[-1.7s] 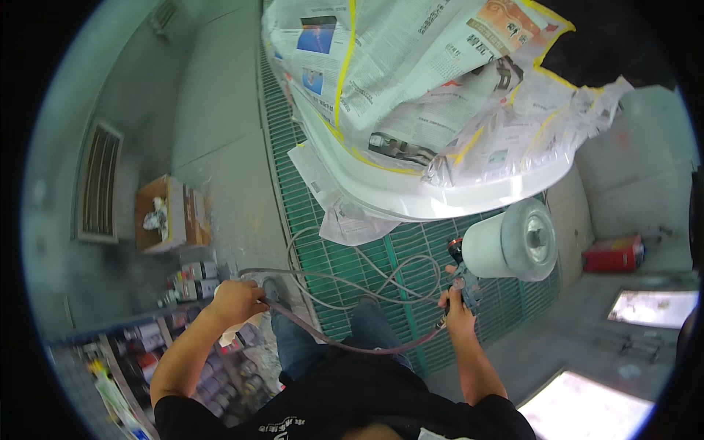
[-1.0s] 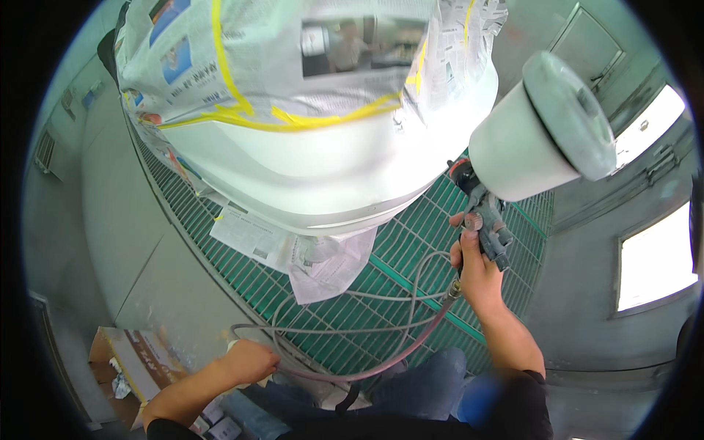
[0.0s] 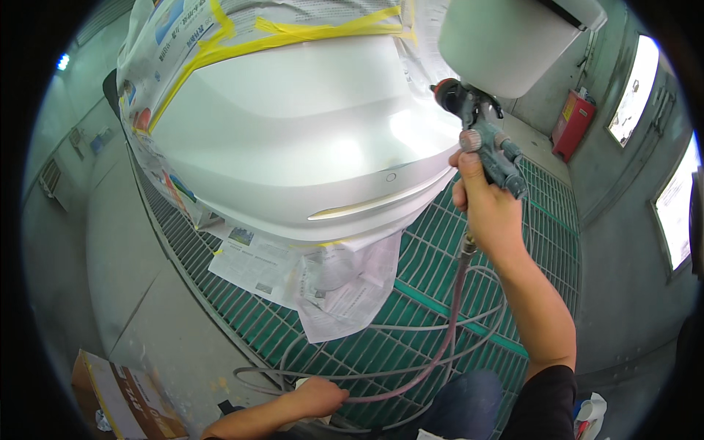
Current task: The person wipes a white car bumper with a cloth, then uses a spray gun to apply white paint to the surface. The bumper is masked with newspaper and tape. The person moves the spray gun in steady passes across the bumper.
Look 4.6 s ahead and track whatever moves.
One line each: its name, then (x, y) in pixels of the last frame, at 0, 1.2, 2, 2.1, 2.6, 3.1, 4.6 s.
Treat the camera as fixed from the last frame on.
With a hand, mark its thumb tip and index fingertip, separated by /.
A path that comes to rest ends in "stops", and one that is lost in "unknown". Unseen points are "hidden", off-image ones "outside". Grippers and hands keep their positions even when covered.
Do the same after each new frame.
spray gun with white paint cup: (481, 99) (450, 65) (250, 166) (220, 190) (518, 134) (506, 155) (485, 190)
purple-grey air hose: (429, 371) (395, 387) (393, 388) (390, 388) (420, 388) (417, 386) (408, 385)
white wiping cloth: (313, 416) (306, 419) (306, 423) (303, 422) (303, 422) (302, 421) (298, 420)
left hand: (338, 407)/(337, 399) (325, 413)/(325, 405) (327, 417)/(327, 409) (326, 418)/(326, 410) (330, 418)/(330, 410) (325, 414)/(326, 408) (320, 411)/(320, 404)
right hand: (460, 152)/(459, 147) (436, 141)/(420, 140) (258, 248)/(264, 218) (242, 260)/(245, 244) (506, 182)/(494, 174) (490, 211)/(485, 200) (469, 236)/(466, 230)

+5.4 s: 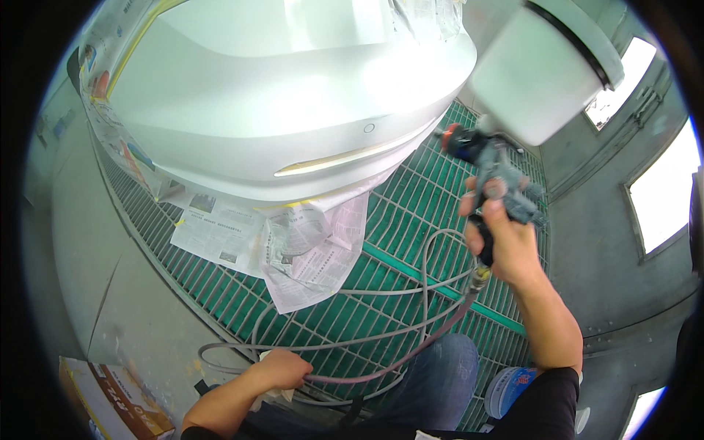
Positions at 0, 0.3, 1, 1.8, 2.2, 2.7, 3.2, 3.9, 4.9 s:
spray gun with white paint cup: (500, 137) (546, 137) (246, 218) (535, 163) (394, 209) (264, 221) (502, 167) (283, 233) (491, 203)
purple-grey air hose: (409, 355) (426, 344) (379, 369) (420, 343) (389, 375) (377, 366) (410, 344) (367, 379) (389, 358)
white wiping cloth: (279, 394) (281, 394) (276, 399) (278, 411) (263, 423) (258, 417) (268, 422) outside outside
left hand: (299, 384)/(299, 378) (307, 382)/(305, 375) (299, 387)/(296, 381) (306, 394)/(301, 386) (294, 406)/(289, 401) (285, 404)/(281, 397) (299, 399)/(292, 393) (290, 423)/(282, 416) (294, 416)/(291, 411)
right hand: (489, 194)/(470, 186) (524, 176)/(519, 172) (283, 281)/(275, 261) (514, 190)/(504, 192) (379, 256)/(379, 236) (291, 270)/(289, 251) (483, 196)/(478, 192) (305, 283)/(304, 264) (468, 230)/(461, 231)

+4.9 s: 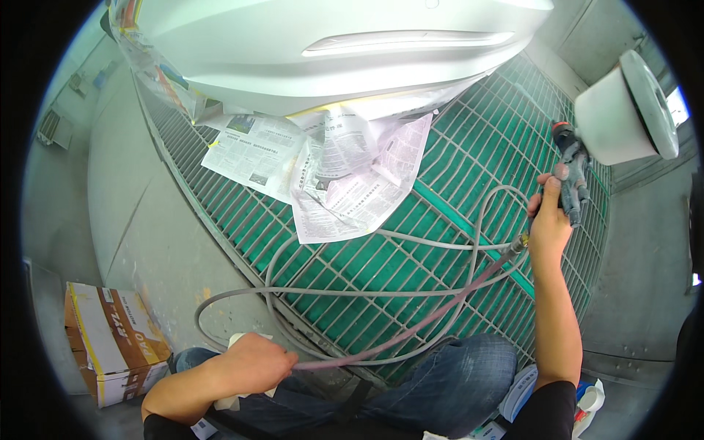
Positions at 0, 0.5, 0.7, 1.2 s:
spray gun with white paint cup: (581, 145) (263, 133) (300, 134) (559, 135)
purple-grey air hose: (418, 328) (371, 348) (388, 334) (435, 304)
white wiping cloth: (236, 399) (230, 403) (232, 401) (266, 396)
left hand: (283, 374)/(281, 366) (276, 382)/(273, 373) (278, 380)/(274, 371) (309, 366)/(305, 355)
right hand: (551, 173)/(539, 175) (287, 195)/(291, 185) (323, 190)/(323, 178) (536, 157)/(529, 159)

